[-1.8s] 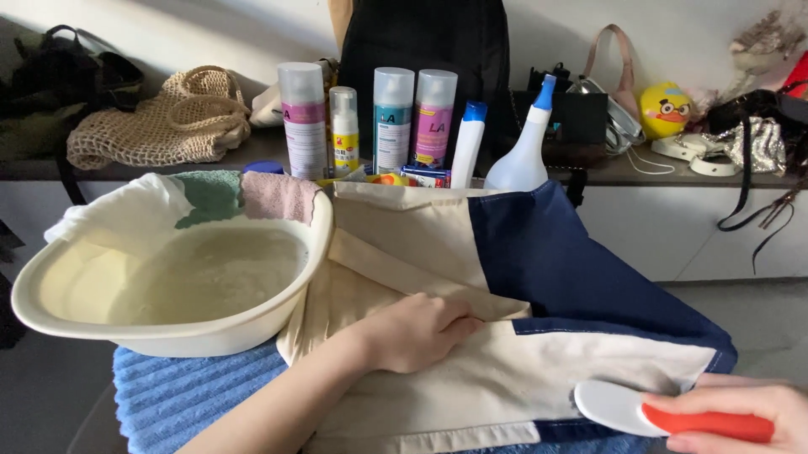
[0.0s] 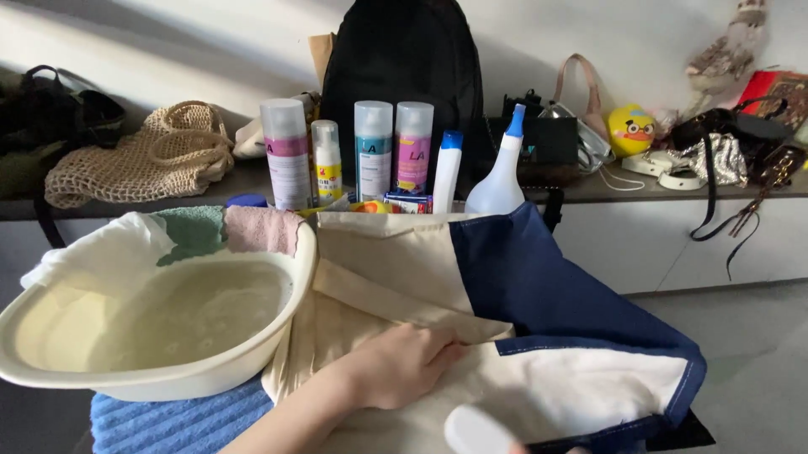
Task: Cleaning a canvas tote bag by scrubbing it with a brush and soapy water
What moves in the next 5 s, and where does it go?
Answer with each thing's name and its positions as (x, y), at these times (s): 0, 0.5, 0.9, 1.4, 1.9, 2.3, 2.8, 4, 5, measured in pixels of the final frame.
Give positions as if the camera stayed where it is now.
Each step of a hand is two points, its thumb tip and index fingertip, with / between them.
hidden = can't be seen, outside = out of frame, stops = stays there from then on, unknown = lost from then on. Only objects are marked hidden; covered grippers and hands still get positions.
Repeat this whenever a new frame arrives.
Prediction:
white scrub brush with red handle: (500, 444) (597, 424) (564, 407) (536, 401) (612, 428) (510, 450) (595, 420) (515, 424) (655, 425)
left hand: (461, 347)/(448, 359) (461, 348)/(449, 361) (459, 349)/(451, 357) (458, 348)/(444, 363) (461, 352)/(449, 361) (461, 350)/(449, 362) (462, 348)/(452, 356) (459, 348)/(455, 352) (469, 350)/(481, 328)
right hand: (569, 421)/(578, 438) (608, 404)/(593, 438) (547, 426)/(558, 423) (529, 422)/(529, 412) (607, 453)/(596, 434) outside/(552, 441) (587, 435)/(582, 430) (509, 447)/(520, 426) outside/(655, 438)

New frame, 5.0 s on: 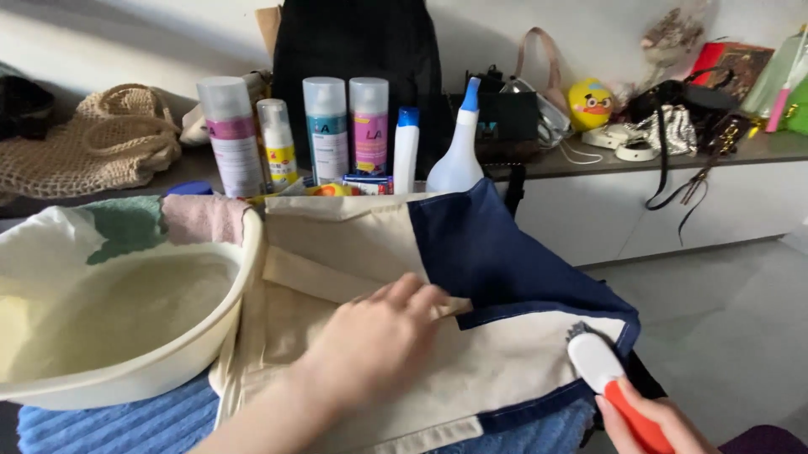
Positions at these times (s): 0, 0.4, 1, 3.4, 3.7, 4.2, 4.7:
white scrub brush with red handle: (614, 387) (607, 388) (585, 389) hidden (572, 372) (601, 355) (569, 364)
left hand: (428, 331)/(440, 308) (572, 305)/(557, 288) (549, 283)/(533, 299) (544, 288)/(532, 298) (545, 289)/(539, 299) (452, 343)/(445, 313) (434, 359)/(434, 319)
right hand: (618, 428)/(613, 399) (609, 385)/(595, 399) (591, 396)/(594, 389) unknown

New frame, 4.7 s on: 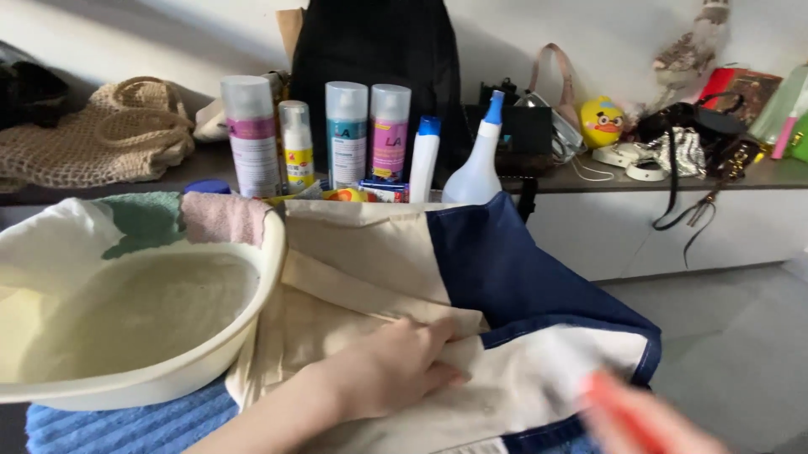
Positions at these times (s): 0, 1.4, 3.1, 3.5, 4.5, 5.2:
white scrub brush with red handle: (593, 386) (524, 375) (625, 354) (556, 346) (410, 194) (462, 134)
cream and navy canvas tote bag: (444, 324) (440, 327) (447, 320) (450, 323) (445, 320) (490, 307)
left hand: (460, 375)/(458, 333) (463, 384)/(447, 353) (467, 384)/(454, 348) (465, 386)/(447, 358) (381, 282)/(379, 276) (383, 224)/(351, 149)
right hand: (576, 401)/(577, 392) (521, 392)/(524, 368) (605, 374)/(600, 364) (548, 374)/(558, 341) (430, 209)/(429, 207) (500, 137)/(482, 133)

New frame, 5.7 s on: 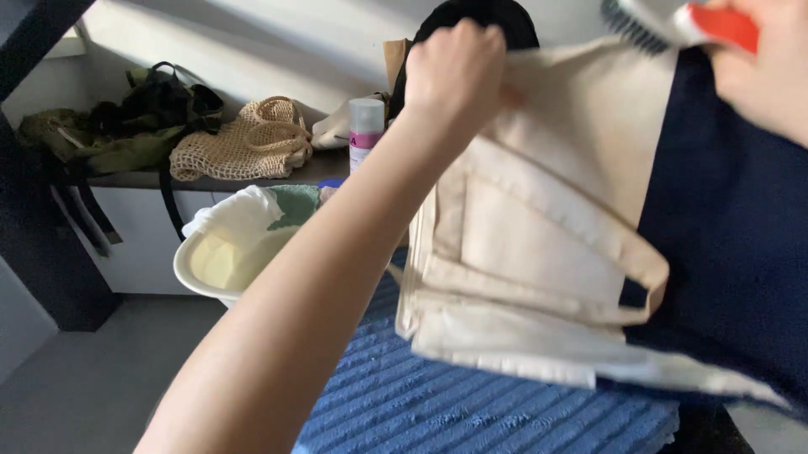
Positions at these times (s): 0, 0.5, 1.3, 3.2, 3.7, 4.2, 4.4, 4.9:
white scrub brush with red handle: (682, 25) (684, 62) (688, 123) hidden hidden hidden (702, 216) (631, 248)
cream and navy canvas tote bag: (606, 233) (584, 108) (562, 206) (581, 269) (572, 290) (575, 289) (555, 288) (527, 280)
left hand: (472, 72)/(485, 66) outside (484, 240)/(439, 216) (474, 229)/(479, 226) (487, 297)/(457, 303) (463, 276)/(441, 268) (461, 268)/(437, 264) (575, 314)/(572, 272)

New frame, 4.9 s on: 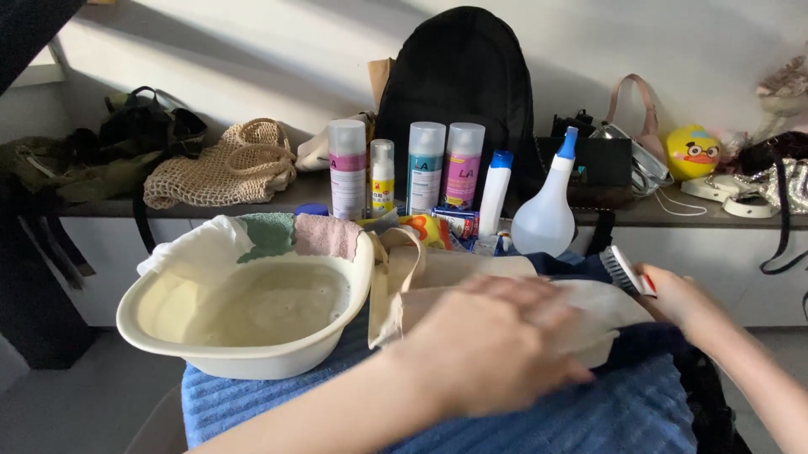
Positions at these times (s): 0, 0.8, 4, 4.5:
white scrub brush with red handle: (629, 274) (633, 290) (267, 221) (269, 225)
cream and navy canvas tote bag: (518, 315) (513, 335) hidden hidden
left hand: (569, 369)/(564, 315) (547, 447)/(580, 378) unknown
right hand: (625, 294)/(625, 285) (614, 299)/(620, 296) (273, 235)/(269, 221) (275, 229)/(270, 213)

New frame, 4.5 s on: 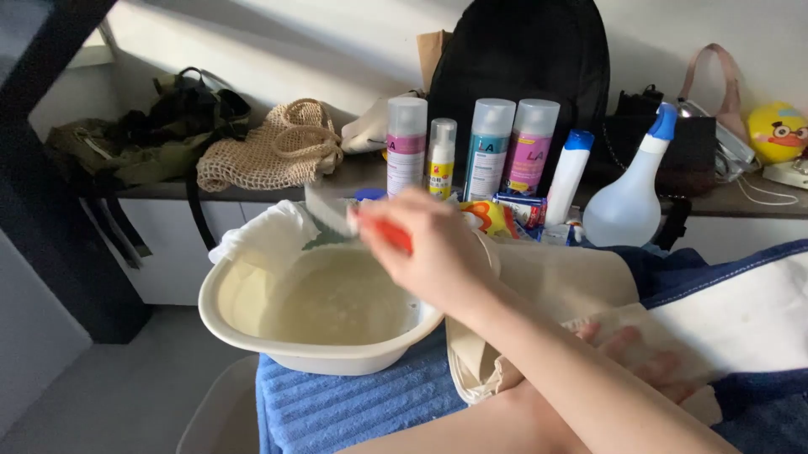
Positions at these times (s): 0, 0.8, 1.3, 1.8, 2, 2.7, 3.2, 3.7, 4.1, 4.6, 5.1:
white scrub brush with red handle: (357, 221) (402, 155) (617, 301) (579, 401) (577, 426) (598, 411) (569, 425) (575, 422) (561, 396) (618, 388) (569, 431)
right hand: (365, 225)/(358, 207) (419, 186)/(402, 162) (646, 330)/(610, 293) (605, 427)/(574, 397) outside/(569, 425) (615, 433)/(609, 409) outside/(571, 419) outside/(591, 440) (581, 437)/(575, 401) (646, 435)/(614, 401) outside

